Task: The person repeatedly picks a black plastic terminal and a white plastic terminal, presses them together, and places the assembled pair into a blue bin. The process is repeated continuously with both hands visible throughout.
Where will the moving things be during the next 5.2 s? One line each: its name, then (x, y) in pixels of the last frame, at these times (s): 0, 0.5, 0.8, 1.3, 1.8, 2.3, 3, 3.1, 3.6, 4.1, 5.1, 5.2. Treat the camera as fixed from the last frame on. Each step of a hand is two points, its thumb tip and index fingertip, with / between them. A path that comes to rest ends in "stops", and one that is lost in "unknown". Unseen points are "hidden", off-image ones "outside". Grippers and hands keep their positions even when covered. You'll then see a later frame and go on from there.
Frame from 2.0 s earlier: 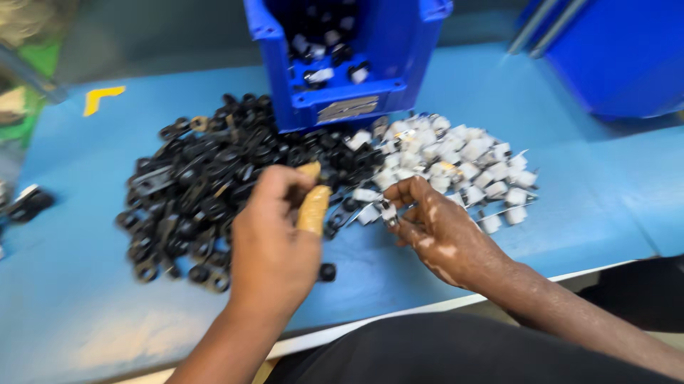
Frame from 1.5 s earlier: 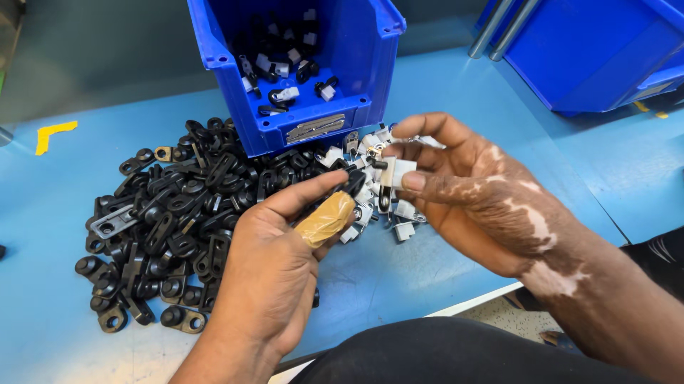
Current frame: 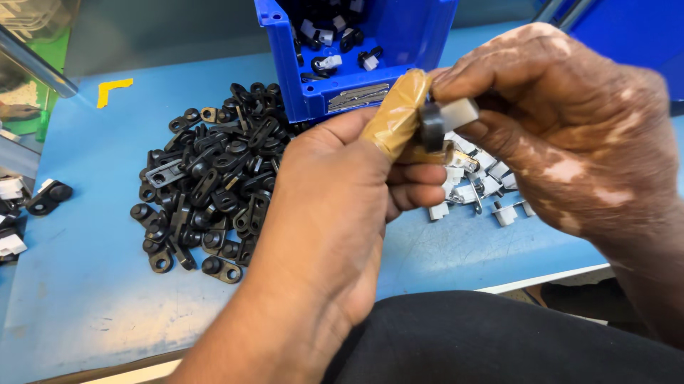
black plastic terminal: (431, 127) (430, 101) (437, 161) (477, 106) (424, 100) (458, 110) (463, 128) (429, 160) hidden hidden hidden hidden
white plastic terminal: (457, 113) (456, 79) (457, 106) (512, 79) (489, 87) (462, 147) (475, 147) (451, 165) hidden hidden hidden hidden
black plastic terminal: hidden hidden hidden hidden hidden hidden hidden hidden hidden (391, 194) (420, 161) (444, 181)
white plastic terminal: hidden hidden hidden hidden hidden hidden hidden (376, 211) (376, 211) (415, 170) (446, 159) (445, 146)
left hand: (394, 126)/(426, 127) (419, 112)/(409, 58) (433, 97)/(420, 68) (430, 121)/(414, 72) (394, 109)/(379, 77) (426, 119)/(407, 60) (411, 146)/(410, 118) (378, 129)/(395, 127) (343, 239)/(335, 217) (373, 187)/(385, 154) (395, 149)/(423, 167) (410, 158)/(422, 151)
right hand: (462, 128)/(456, 95) (454, 104)/(460, 50) (467, 133)/(490, 93) (477, 111)/(524, 76) (430, 65)/(444, 55) (436, 183)/(489, 108) (428, 183)/(485, 106) (409, 202)/(420, 141) (392, 229)/(381, 199) (424, 190)/(409, 179) (463, 175)/(443, 141) (456, 162)/(437, 130)

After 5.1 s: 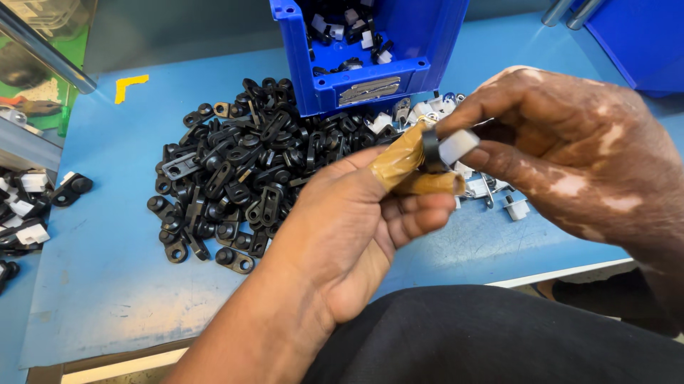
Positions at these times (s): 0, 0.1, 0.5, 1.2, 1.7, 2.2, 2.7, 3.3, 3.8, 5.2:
black plastic terminal: (431, 150) (455, 169) (429, 134) (480, 116) (475, 76) (492, 89) (506, 112) hidden hidden hidden
white plastic terminal: (457, 146) (456, 134) (455, 116) (524, 79) (536, 70) (505, 124) (529, 129) hidden hidden hidden
black plastic terminal: hidden hidden hidden hidden hidden hidden hidden hidden (400, 171) (480, 113)
white plastic terminal: hidden hidden hidden hidden hidden hidden hidden (404, 187) (449, 149) (518, 76)
left hand: (406, 138)/(433, 157) (420, 146)/(433, 140) (417, 114)/(412, 89) (447, 122)/(443, 87) (452, 82)/(441, 33) (455, 119)/(460, 56) (454, 145)/(451, 84) (378, 190)/(369, 184) (375, 156)/(390, 144) (447, 129)/(445, 82)
right hand: (474, 163)/(454, 130) (467, 150)/(447, 119) (462, 137)/(472, 81) (483, 102)/(509, 43) (511, 100)/(514, 63) (470, 170)/(540, 82) (469, 167)/(519, 90) (392, 207)/(413, 172) (452, 155)/(445, 126) (494, 121)/(542, 76)

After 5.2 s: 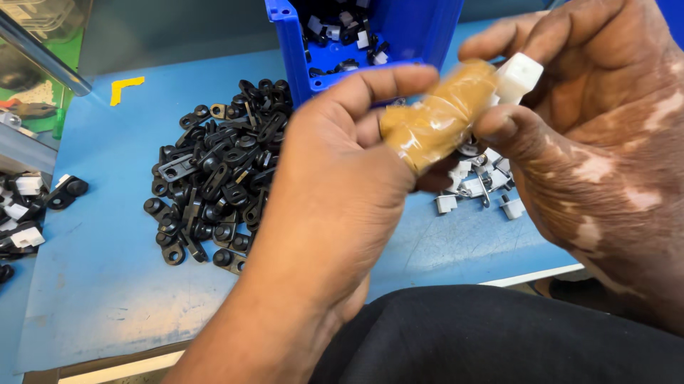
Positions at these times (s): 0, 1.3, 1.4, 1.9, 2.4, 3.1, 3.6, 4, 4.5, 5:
black plastic terminal: (478, 115) (480, 100) (485, 100) (475, 109) (419, 5) hidden hidden hidden hidden hidden
white plastic terminal: (516, 79) (500, 115) (490, 131) (488, 128) hidden hidden hidden hidden hidden hidden
black plastic terminal: hidden hidden hidden hidden hidden (388, 187) (421, 141) (479, 141) (429, 171) (449, 101)
white plastic terminal: hidden hidden hidden hidden (374, 186) (430, 152) (448, 122) (475, 101) (463, 119) (501, 65)
left hand: (446, 132)/(443, 84) (458, 100)/(447, 63) (452, 117)/(457, 62) (437, 154)/(435, 97) (346, 223)/(347, 211) (368, 169)/(376, 152) (384, 126)/(411, 142) (455, 141)/(446, 107) (425, 133)/(420, 93) (420, 88)/(410, 66)
right hand: (492, 124)/(539, 80) (467, 150)/(513, 79) (450, 160)/(517, 88) (466, 160)/(506, 102) (446, 129)/(451, 96) (429, 177)/(434, 147) (457, 146)/(468, 120) (476, 107)/(476, 79) (464, 147)/(486, 90) (463, 90)/(494, 31)

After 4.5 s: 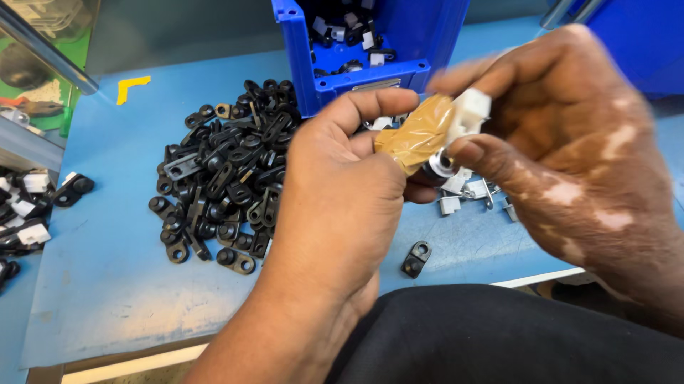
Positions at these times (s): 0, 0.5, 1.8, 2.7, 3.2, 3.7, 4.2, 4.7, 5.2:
black plastic terminal: (433, 169) (453, 99) (481, 98) hidden hidden hidden hidden hidden hidden
white plastic terminal: (467, 117) (505, 63) (490, 125) hidden hidden hidden hidden hidden hidden
black plastic terminal: hidden hidden hidden (372, 209) (380, 207) (428, 146) (439, 133) (452, 133) (498, 92)
white plastic terminal: (449, 205) (449, 205) (449, 205) (445, 202) (459, 177) (460, 140) (457, 96) (486, 105) (571, 58)
left hand: (429, 132)/(424, 91) (424, 86)/(415, 64) (451, 113)/(435, 53) (370, 221)/(357, 190) (372, 225)/(385, 207) (406, 150)/(432, 158) (423, 132)/(423, 80) (432, 123)/(440, 93) (453, 99)/(450, 73)
right hand: (468, 145)/(490, 88) (468, 87)/(499, 30) (470, 169)/(514, 116) (446, 215)/(443, 195) (467, 183)/(454, 167) (470, 156)/(465, 122) (467, 122)/(468, 83) (483, 133)/(515, 87) (521, 85)/(542, 64)

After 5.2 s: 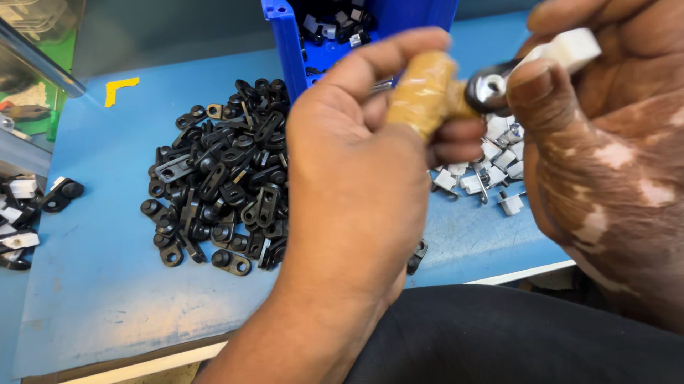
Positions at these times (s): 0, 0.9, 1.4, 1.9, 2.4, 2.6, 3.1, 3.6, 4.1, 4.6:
black plastic terminal: (489, 89) (454, 117) (510, 91) (459, 211) hidden hidden hidden hidden hidden hidden
white plastic terminal: (561, 53) (487, 107) (517, 120) (477, 210) hidden hidden hidden hidden hidden hidden
black plastic terminal: (415, 257) (415, 257) (415, 257) (415, 257) (395, 210) (386, 190) (408, 133) (416, 117) (446, 91) (475, 60)
white plastic terminal: hidden hidden hidden hidden hidden (403, 161) (437, 129) (437, 97) (475, 66) (548, 41)
left hand: (444, 96)/(442, 70) (451, 65)/(441, 1) (472, 79)/(464, 38) (441, 191)/(426, 158) (389, 216)/(393, 199) (360, 179)/(371, 169) (386, 128)/(406, 146) (401, 108)/(385, 65) (439, 90)/(419, 63) (442, 58)/(431, 25)
right hand: (512, 81)/(532, 59) (473, 130)/(494, 76) (467, 166)/(538, 92) (449, 226)/(447, 184) (412, 169)/(423, 151) (402, 167)/(411, 152) (450, 149)/(446, 118) (434, 116)/(448, 58) (462, 87)/(501, 41) (507, 81)/(521, 63)

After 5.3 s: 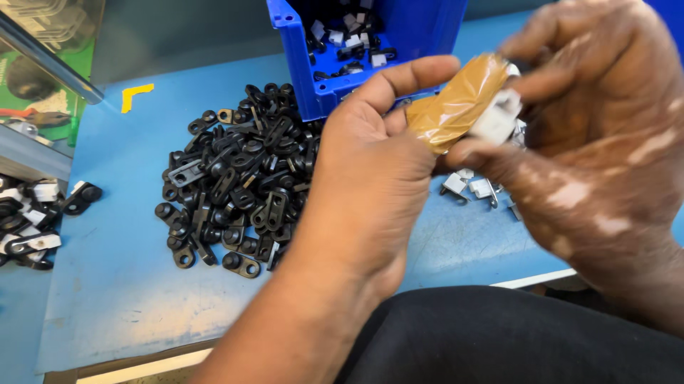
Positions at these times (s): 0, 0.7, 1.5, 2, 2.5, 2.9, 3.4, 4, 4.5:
black plastic terminal: (494, 91) (441, 174) hidden hidden hidden hidden hidden hidden hidden
white plastic terminal: (497, 117) (457, 176) hidden hidden hidden hidden hidden hidden hidden
black plastic terminal: hidden hidden (357, 179) (389, 178) (463, 140) (454, 118) (465, 94) (455, 60) (465, 103)
white plastic terminal: hidden (410, 183) (398, 192) (423, 150) (461, 93) (481, 86) (513, 62) (523, 56) (471, 124)
left hand: (471, 102)/(460, 49) (405, 151)/(416, 129) (344, 174)/(354, 152) (365, 161)/(383, 155) (457, 104)/(452, 69) (438, 124)/(431, 92) (426, 106)/(428, 66) (432, 72)/(425, 5) (438, 111)/(441, 57)
right hand: (445, 150)/(518, 85) (431, 206)/(439, 158) (412, 209)/(409, 192) (428, 170)/(418, 146) (464, 109)/(456, 74) (460, 122)/(495, 61) (495, 75)/(526, 57) (485, 65)/(489, 48) (445, 170)/(505, 94)

